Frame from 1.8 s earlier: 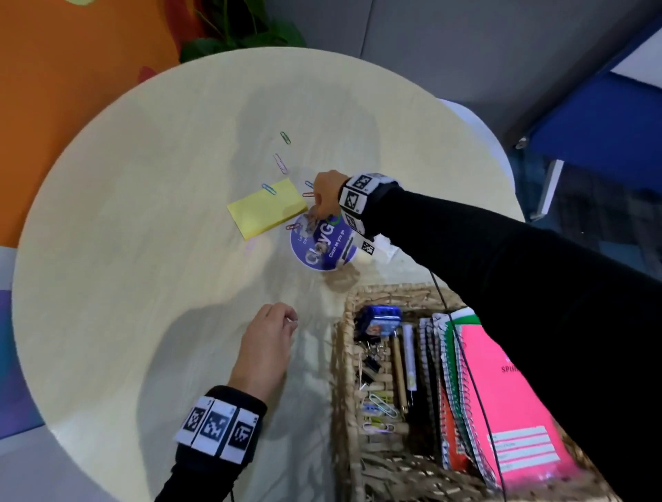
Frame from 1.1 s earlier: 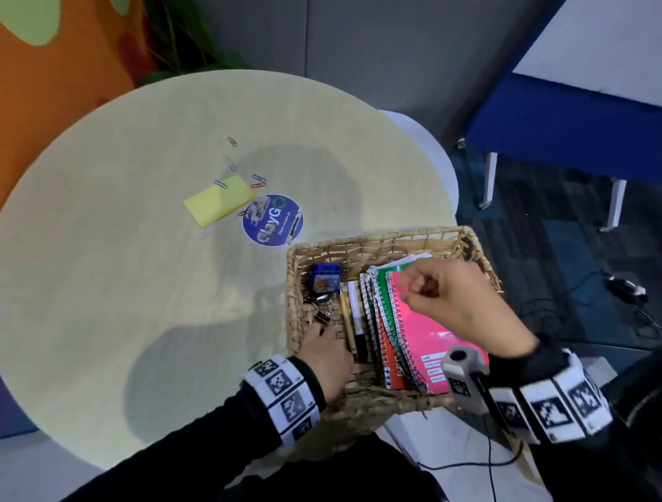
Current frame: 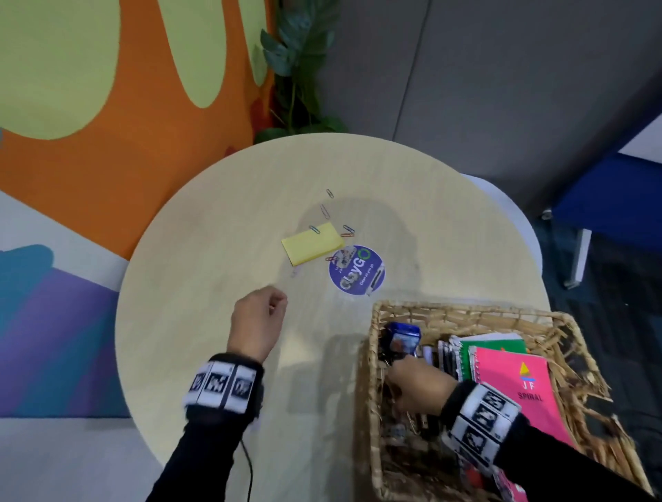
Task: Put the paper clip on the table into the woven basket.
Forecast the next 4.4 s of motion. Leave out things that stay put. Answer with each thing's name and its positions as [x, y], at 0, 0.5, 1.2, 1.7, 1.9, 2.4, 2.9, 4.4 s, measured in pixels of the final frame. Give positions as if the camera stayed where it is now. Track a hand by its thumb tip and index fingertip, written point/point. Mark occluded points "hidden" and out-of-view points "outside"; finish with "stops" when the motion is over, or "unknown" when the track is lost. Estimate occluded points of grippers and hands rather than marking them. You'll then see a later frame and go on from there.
pale pink paper clip: [294, 272] hidden hidden [308, 334] [329, 317] hidden hidden hidden
left hand: [283, 303]/[286, 304] [296, 263]/[291, 270] [289, 289]/[291, 295] [306, 340]/[309, 337] [330, 322]/[329, 311] [385, 379]/[400, 383] [397, 471]/[389, 457] [329, 270]/[329, 262]
right hand: [398, 402]/[394, 398] [371, 245]/[375, 248] [320, 221]/[320, 223] [324, 212]/[324, 212] [378, 278]/[373, 279] [401, 415]/[398, 412] [478, 421]/[472, 407] [354, 203]/[352, 209]

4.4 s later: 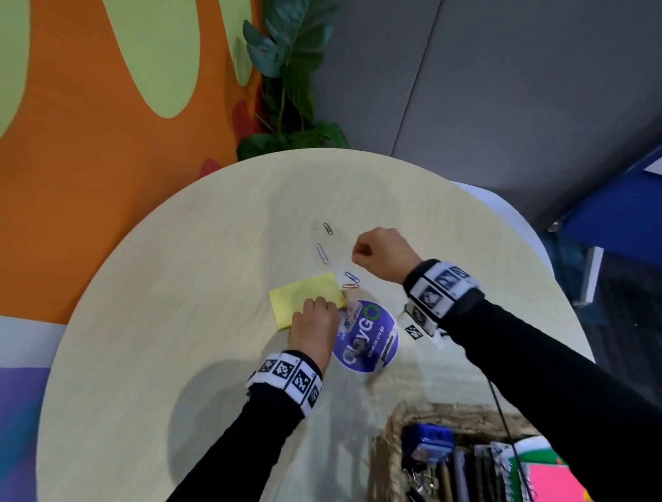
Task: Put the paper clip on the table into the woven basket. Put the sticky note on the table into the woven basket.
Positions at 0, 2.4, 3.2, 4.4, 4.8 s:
yellow sticky note pad: [305, 297] [305, 297] [313, 297] [285, 395] [407, 399]
dark green paper clip: [328, 229] [328, 229] [328, 229] [368, 252] hidden
left hand: [327, 333]/[327, 321] outside [302, 310]/[282, 275] [271, 423]/[270, 418] [385, 442]/[394, 418]
right hand: [360, 254]/[357, 260] outside [372, 265]/[369, 266] [375, 249]/[372, 248] outside

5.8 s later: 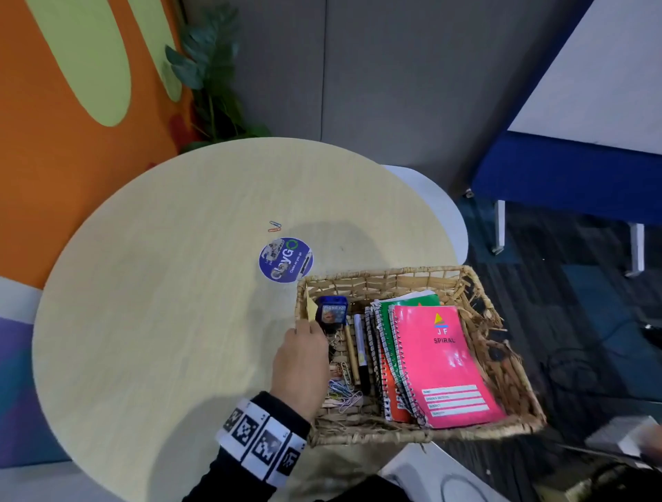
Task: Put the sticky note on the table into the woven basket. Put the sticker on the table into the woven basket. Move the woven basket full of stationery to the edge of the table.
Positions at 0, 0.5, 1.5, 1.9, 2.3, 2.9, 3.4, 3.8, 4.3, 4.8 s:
woven basket of stationery: [409, 354] [409, 354] [409, 354] [409, 354] [409, 354] [409, 354] [409, 354] [409, 354] [402, 350] [333, 316]
yellow sticky note pad: [311, 311] [337, 329] stops
dark blue paper clip: [275, 224] [275, 224] [275, 224] [279, 215] [285, 203] hidden hidden hidden hidden hidden
orange-red paper clip: [274, 230] [274, 230] [275, 230] [245, 253] [247, 298] hidden hidden hidden hidden hidden
left hand: [315, 348]/[317, 327] [316, 307]/[308, 287] [266, 229]/[268, 234] [242, 260]/[240, 260] [249, 309]/[252, 304] [292, 350]/[297, 350] [339, 407]/[345, 402] [338, 400]/[334, 413] [312, 367]/[298, 370] [231, 376]/[225, 378]

